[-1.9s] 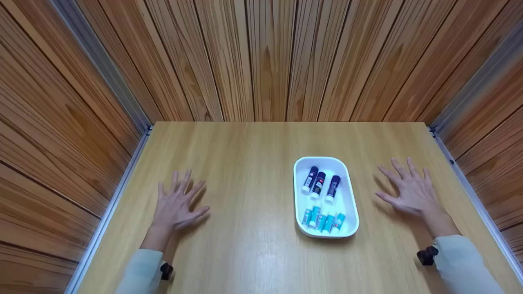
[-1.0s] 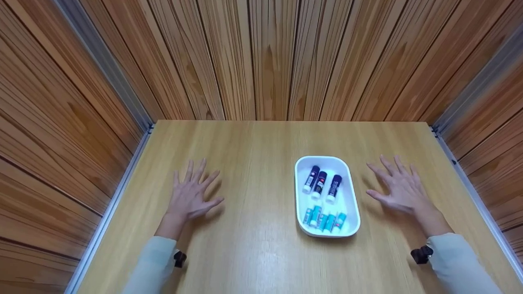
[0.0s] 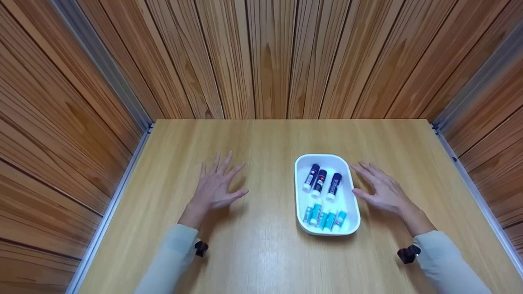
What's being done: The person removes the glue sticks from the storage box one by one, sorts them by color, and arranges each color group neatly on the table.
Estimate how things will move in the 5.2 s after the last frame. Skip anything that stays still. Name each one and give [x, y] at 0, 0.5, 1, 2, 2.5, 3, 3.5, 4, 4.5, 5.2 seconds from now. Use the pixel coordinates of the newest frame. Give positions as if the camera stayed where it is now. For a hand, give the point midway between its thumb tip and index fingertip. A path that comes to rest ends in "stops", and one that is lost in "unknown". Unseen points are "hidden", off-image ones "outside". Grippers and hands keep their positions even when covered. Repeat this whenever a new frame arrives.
left hand: [250, 177] [257, 175] [268, 170] [307, 160] [321, 165] [333, 171] [341, 176] [342, 179] [342, 183] [341, 186]

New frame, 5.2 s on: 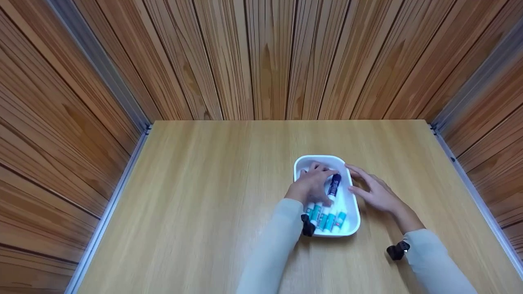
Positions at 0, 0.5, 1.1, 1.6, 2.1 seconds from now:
purple glue stick: [333, 187] [332, 186] [334, 183] [333, 179] [331, 171]
left hand: [341, 188] [340, 187] [340, 183] [339, 180] [336, 171]

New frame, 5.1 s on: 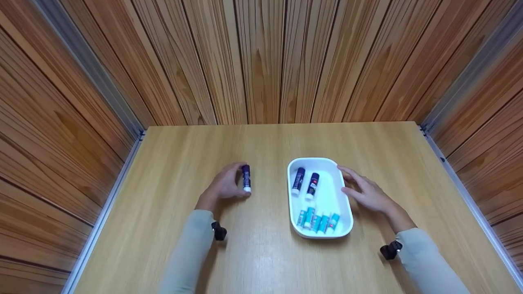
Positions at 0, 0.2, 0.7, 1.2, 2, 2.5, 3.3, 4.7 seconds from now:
left hand: [253, 179] [251, 179] [250, 179] [251, 179] [258, 173] [274, 174] [304, 176] [333, 181]

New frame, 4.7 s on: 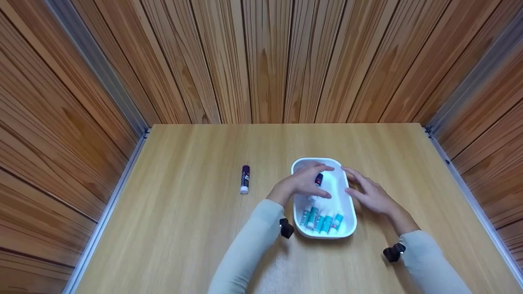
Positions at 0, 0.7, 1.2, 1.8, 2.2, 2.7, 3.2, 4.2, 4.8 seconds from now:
purple glue stick: hidden [315, 182] [322, 185] stops

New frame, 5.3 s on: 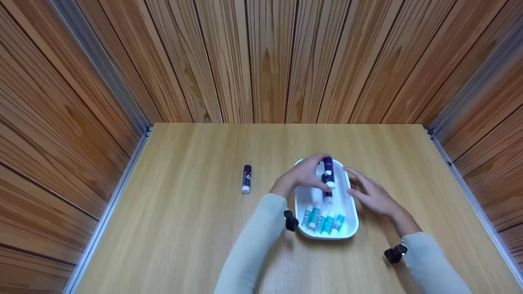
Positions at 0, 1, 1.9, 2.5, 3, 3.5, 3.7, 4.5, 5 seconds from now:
purple glue stick: [329, 172] [311, 169] [288, 170] [268, 170] [248, 175] [235, 176] [235, 177] [238, 176] [240, 177]
left hand: [335, 172] [316, 168] [294, 170] [273, 170] [252, 175] [239, 176] [240, 176] [244, 176] [244, 177]

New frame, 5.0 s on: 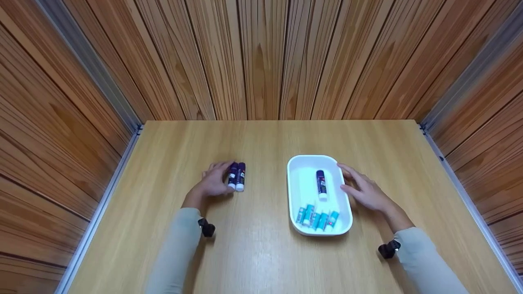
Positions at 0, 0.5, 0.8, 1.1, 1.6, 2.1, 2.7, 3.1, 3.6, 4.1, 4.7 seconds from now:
left hand: [238, 175] [238, 175] [241, 170] [246, 168] [259, 166] [276, 166] [301, 166] [315, 171] [328, 175] [331, 176] [327, 182]

